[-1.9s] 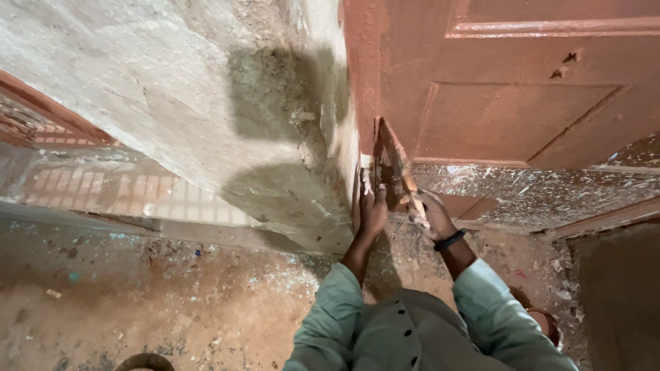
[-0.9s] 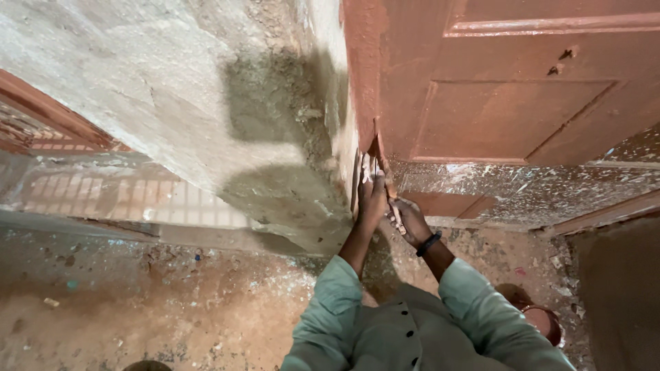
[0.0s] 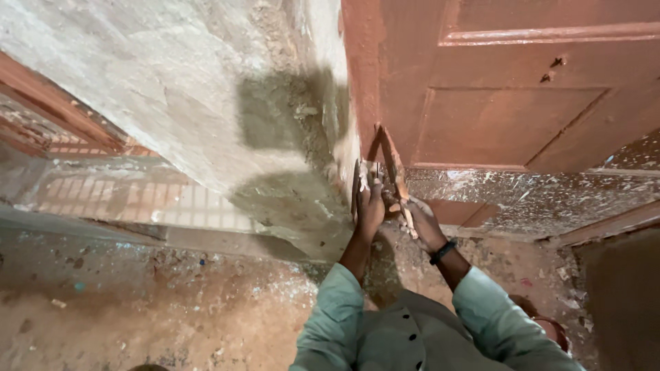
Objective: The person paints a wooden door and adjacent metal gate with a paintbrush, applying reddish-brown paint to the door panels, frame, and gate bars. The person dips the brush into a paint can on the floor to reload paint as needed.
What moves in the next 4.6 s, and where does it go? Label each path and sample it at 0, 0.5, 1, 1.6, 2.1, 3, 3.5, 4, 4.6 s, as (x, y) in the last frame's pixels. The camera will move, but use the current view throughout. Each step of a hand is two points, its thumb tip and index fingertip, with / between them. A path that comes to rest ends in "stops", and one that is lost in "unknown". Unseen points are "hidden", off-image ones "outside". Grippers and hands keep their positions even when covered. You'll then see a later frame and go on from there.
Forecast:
wide paintbrush with wooden handle: (398, 177) (396, 192) (405, 184) (388, 194) (389, 195) (387, 186) (384, 185) (398, 188) (389, 196)
left hand: (379, 177)/(371, 167) (378, 177)/(371, 166) (378, 180)/(368, 166) (392, 187)/(379, 170) (394, 193)/(382, 172) (389, 196)/(369, 181) (391, 189)/(369, 175) (391, 191)/(381, 174) (392, 190)/(382, 178)
right hand: (400, 193)/(391, 199) (399, 197)/(392, 205) (407, 198)/(401, 202) (393, 207)/(386, 208) (390, 203)/(388, 216) (394, 193)/(385, 198) (388, 189)/(386, 200) (399, 200)/(397, 183) (396, 214)/(390, 196)

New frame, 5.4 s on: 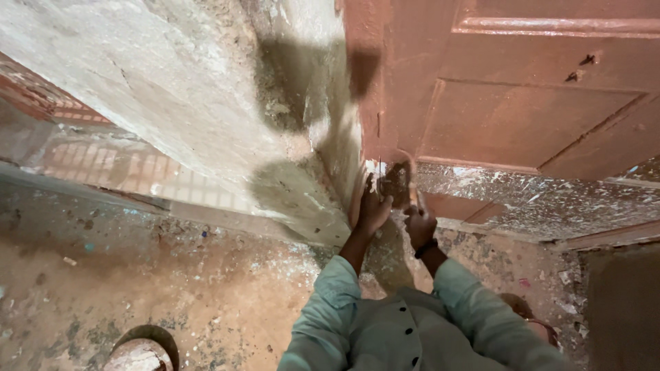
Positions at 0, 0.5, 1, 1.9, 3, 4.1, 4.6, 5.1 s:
wide paintbrush with wooden handle: (412, 185) (396, 182) (407, 187) (393, 185) (397, 183) (397, 188) (391, 186) (416, 184)
left hand: (395, 191)/(377, 163) (396, 186)/(383, 161) (393, 190)/(386, 165) (388, 190)/(383, 167) (403, 193)/(399, 173) (397, 189)/(384, 166) (397, 185)/(380, 164) (401, 190)/(387, 164)
right hand: (409, 195)/(410, 185) (390, 198)/(392, 179) (403, 198)/(405, 186) (391, 192)/(391, 191) (397, 197)/(393, 205) (399, 205)/(401, 197) (395, 201)/(392, 186) (415, 200)/(418, 187)

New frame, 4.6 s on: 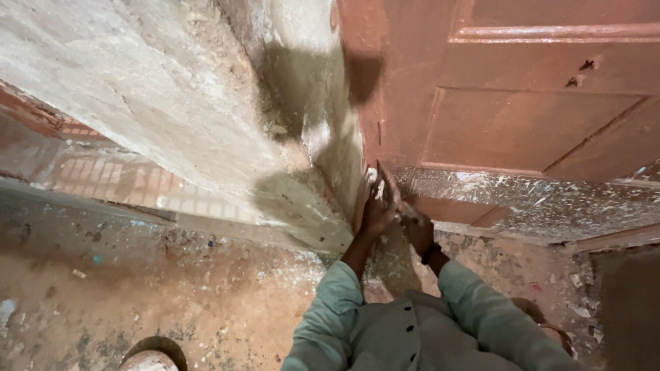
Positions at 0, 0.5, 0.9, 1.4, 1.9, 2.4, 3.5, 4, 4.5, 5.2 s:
wide paintbrush with wooden handle: (395, 192) (420, 189) (413, 190) (421, 190) (391, 190) (430, 184) (417, 196) (435, 168) (428, 191) (432, 178)
left hand: (400, 191)/(383, 170) (405, 196)/(390, 170) (399, 195)/(383, 170) (397, 184)/(384, 163) (395, 186)/(383, 163) (395, 179)/(381, 157) (397, 177)/(384, 156) (402, 180)/(393, 158) (406, 179)/(395, 159) (402, 175)/(395, 154)
right hand: (399, 207)/(396, 192) (419, 205)/(422, 192) (406, 210)/(410, 197) (416, 207)/(417, 196) (392, 206)/(388, 197) (426, 210)/(425, 199) (413, 222)/(422, 201) (431, 211)/(446, 189) (431, 210)/(428, 209) (418, 201)/(423, 191)

